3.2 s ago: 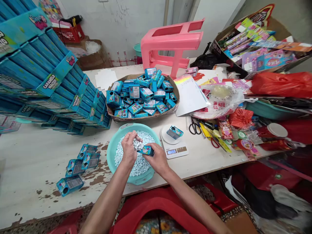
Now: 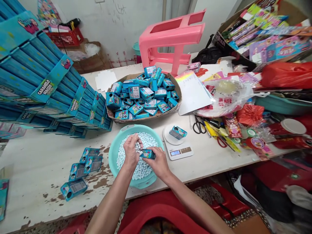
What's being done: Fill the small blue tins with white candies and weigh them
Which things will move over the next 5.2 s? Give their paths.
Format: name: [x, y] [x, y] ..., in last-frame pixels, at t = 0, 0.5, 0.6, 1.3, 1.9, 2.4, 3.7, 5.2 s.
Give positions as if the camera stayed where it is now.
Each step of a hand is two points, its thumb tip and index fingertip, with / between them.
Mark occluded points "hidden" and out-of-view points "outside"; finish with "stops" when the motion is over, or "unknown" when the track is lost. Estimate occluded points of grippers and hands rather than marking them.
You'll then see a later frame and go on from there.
small blue candy tin: [147, 154] [145, 153] [145, 152] [165, 162] [192, 161] [194, 161] [194, 150] [180, 131]
small blue candy tin: [178, 133] [178, 133] [178, 133] [178, 133] [179, 131] [180, 129] [178, 130] [151, 154]
left hand: [136, 134]/[137, 140] [137, 132]/[138, 138] [138, 132]/[138, 138] [146, 140]/[145, 139] [178, 126]/[180, 126] [179, 122]/[178, 122] [180, 129]/[180, 124] [140, 147]/[141, 144]
right hand: [144, 158]/[145, 150] [145, 157]/[147, 148] [145, 156]/[147, 147] [171, 167]/[174, 157] [200, 161]/[201, 156] [202, 161]/[203, 157] [198, 148]/[200, 145] [147, 160]/[151, 152]

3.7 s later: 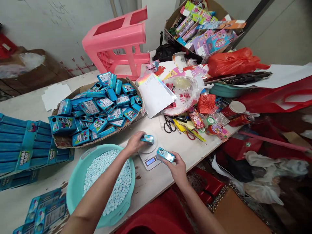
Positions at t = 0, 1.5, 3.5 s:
small blue candy tin: [166, 155] [149, 139] [149, 139]
small blue candy tin: [147, 139] [114, 185] outside
left hand: [144, 141]/[144, 135] [91, 189]/[95, 181] outside
right hand: [164, 158]/[167, 152] [105, 199]/[110, 185] unknown

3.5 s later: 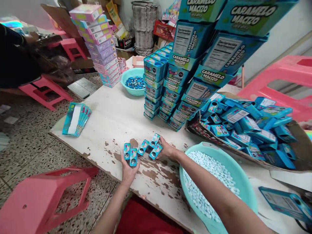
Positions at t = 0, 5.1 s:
left hand: [139, 162]/[121, 153] [215, 197]/[210, 185]

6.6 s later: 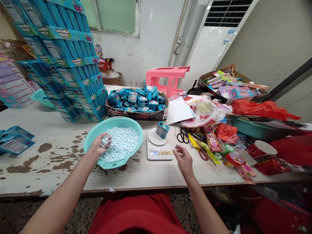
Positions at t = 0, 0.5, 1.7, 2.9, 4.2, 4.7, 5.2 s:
small blue candy tin: [162, 130] [163, 130] [139, 130] [160, 130] stops
small blue candy tin: hidden hidden hidden [136, 127] [131, 132] [122, 130] [122, 129]
left hand: [111, 135]/[109, 137] [111, 133]/[111, 135] [115, 118]/[113, 122] [134, 136]/[133, 121] unknown
right hand: [174, 150]/[176, 145] [161, 129]/[166, 128] [140, 129]/[142, 125] [135, 130]/[138, 123] [130, 127]/[133, 125] [117, 133]/[120, 127] [117, 131]/[121, 125]

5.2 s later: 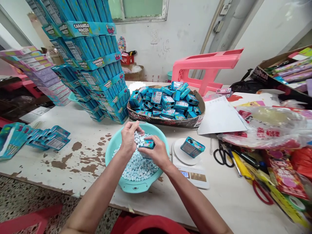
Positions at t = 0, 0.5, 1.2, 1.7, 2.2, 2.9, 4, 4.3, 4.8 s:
small blue candy tin: [193, 147] [193, 147] [193, 147] [193, 147] [193, 147] [193, 147] [193, 147] [195, 146] [117, 118]
small blue candy tin: [146, 146] [148, 144] [157, 141] [146, 147] [145, 145] [146, 145] [215, 204] [202, 198] [195, 149]
left hand: [139, 121]/[137, 127] [143, 123]/[141, 130] [151, 156]/[152, 152] [137, 128]/[135, 129] [138, 124]/[135, 125] [140, 122]/[139, 126] [165, 141]/[165, 140] [195, 149]/[202, 135] [119, 118]/[112, 107]
right hand: [139, 148]/[144, 139] [141, 148]/[145, 140] [152, 142]/[157, 134] [141, 152]/[146, 142] [138, 149]/[144, 141] [141, 148]/[144, 139] [214, 209]/[216, 196] [201, 205]/[203, 190] [193, 148]/[198, 143]

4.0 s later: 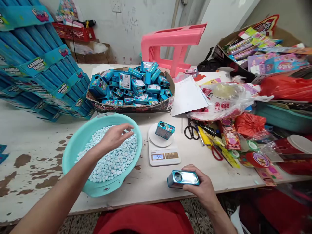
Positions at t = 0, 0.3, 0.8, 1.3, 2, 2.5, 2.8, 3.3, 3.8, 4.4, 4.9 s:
small blue candy tin: [165, 130] [166, 130] [60, 118] [32, 161] stops
small blue candy tin: [183, 179] [173, 178] [165, 133] [163, 130] [163, 130] [163, 130] [164, 134] [53, 132] [52, 143] stops
small blue candy tin: hidden hidden hidden hidden [115, 91] [191, 148] [191, 154] [168, 149] [156, 151] [144, 144] [112, 146]
left hand: [133, 133]/[135, 131] [165, 134]/[171, 119] [61, 116]/[46, 102] [43, 135]/[37, 127] [114, 90]/[111, 83] [157, 129]/[156, 114] [163, 137]/[164, 130] [56, 129]/[44, 129] [106, 150]/[103, 142] [118, 143]/[115, 144] [88, 122]/[92, 126]
right hand: [182, 185]/[183, 172] [171, 186]/[173, 171] [163, 133]/[168, 127] [181, 127]/[184, 123] [184, 140]/[188, 134] [182, 155]/[186, 134] [197, 158]/[189, 140] [171, 147]/[168, 140] [154, 150]/[156, 143] [139, 143]/[144, 134] [106, 151]/[109, 142]

